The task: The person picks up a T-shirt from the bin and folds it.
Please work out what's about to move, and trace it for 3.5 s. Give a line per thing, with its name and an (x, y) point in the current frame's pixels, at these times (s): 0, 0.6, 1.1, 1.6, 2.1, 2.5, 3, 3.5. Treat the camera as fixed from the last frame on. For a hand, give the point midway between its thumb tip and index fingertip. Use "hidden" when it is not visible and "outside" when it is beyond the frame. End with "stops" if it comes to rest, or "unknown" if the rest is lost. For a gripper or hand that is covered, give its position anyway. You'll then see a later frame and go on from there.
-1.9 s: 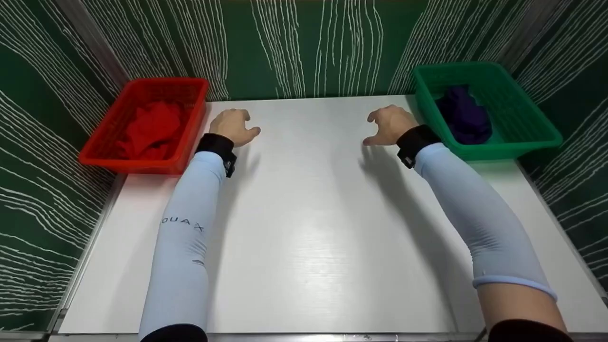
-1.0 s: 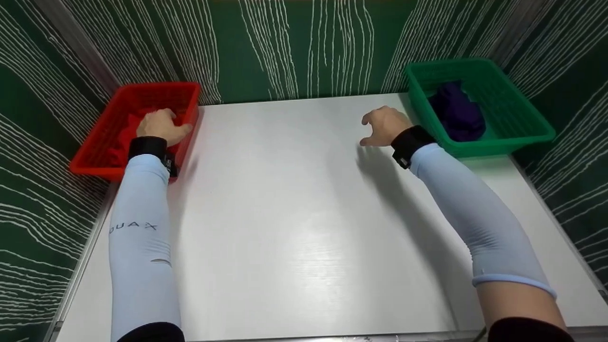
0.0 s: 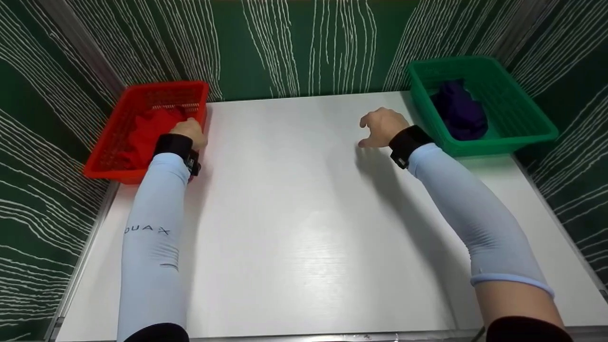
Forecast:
red T-shirt: (148, 134) (148, 134) (148, 134) (167, 123) (175, 122) (182, 123) (182, 105) (208, 86)
left hand: (212, 136) (194, 96) (185, 111) (191, 143) (183, 146) (177, 129) (171, 97) (195, 78)

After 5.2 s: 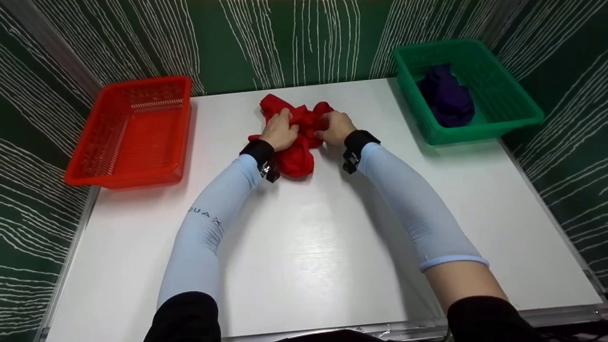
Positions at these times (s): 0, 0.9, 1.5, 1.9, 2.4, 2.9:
red T-shirt: (297, 135) (294, 138) (304, 130) (301, 152) (293, 154) (312, 133)
left hand: (305, 121) (249, 122) (247, 139) (243, 136) (254, 138) (250, 138)
right hand: (330, 126) (367, 113) (388, 125) (374, 129) (342, 134) (371, 95)

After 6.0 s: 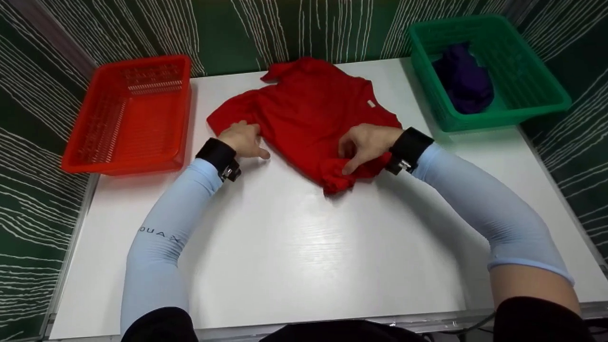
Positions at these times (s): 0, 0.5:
red T-shirt: (309, 119) (296, 108)
left hand: (275, 145) (336, 141)
right hand: (353, 161) (340, 90)

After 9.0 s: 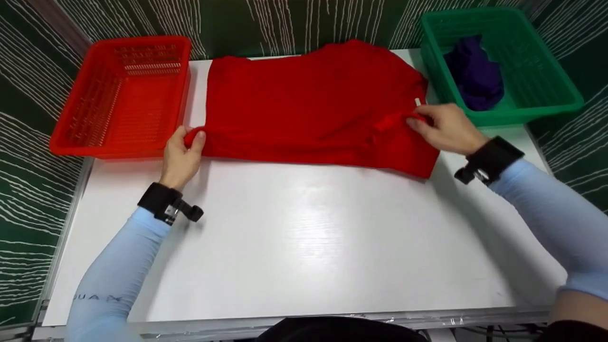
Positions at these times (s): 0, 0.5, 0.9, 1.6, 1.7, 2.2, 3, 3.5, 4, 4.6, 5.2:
red T-shirt: (321, 110) (319, 103) (315, 103) (317, 102) (317, 105) (317, 111) (319, 111) (319, 111) (319, 113) (316, 114) (320, 127)
left hand: (215, 134) (218, 104) (223, 103) (221, 126) (221, 137) (233, 146) (324, 141) (250, 134) (253, 136) (281, 128) (281, 147)
right hand: (423, 123) (417, 64) (414, 71) (435, 120) (437, 124) (432, 140) (332, 150) (396, 138) unknown

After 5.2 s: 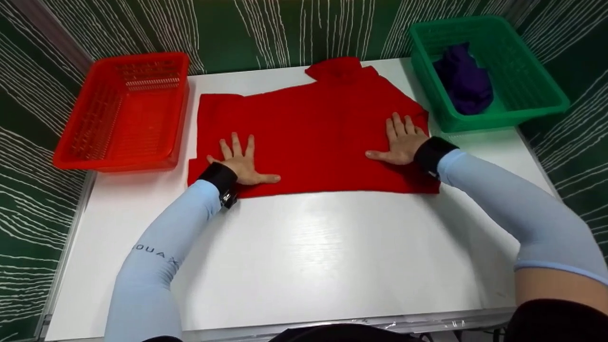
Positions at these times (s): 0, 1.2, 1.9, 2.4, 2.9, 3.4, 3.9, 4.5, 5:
red T-shirt: (315, 136) (317, 154) (318, 153) (319, 154) (317, 167) (319, 170) stops
left hand: (278, 155) (247, 113) (247, 118) (269, 171) (272, 198) (259, 129) (252, 123) (252, 127) (247, 126)
right hand: (389, 134) (382, 113) (392, 128) (382, 163) (387, 188) (381, 102) (370, 94) (371, 89) (377, 88)

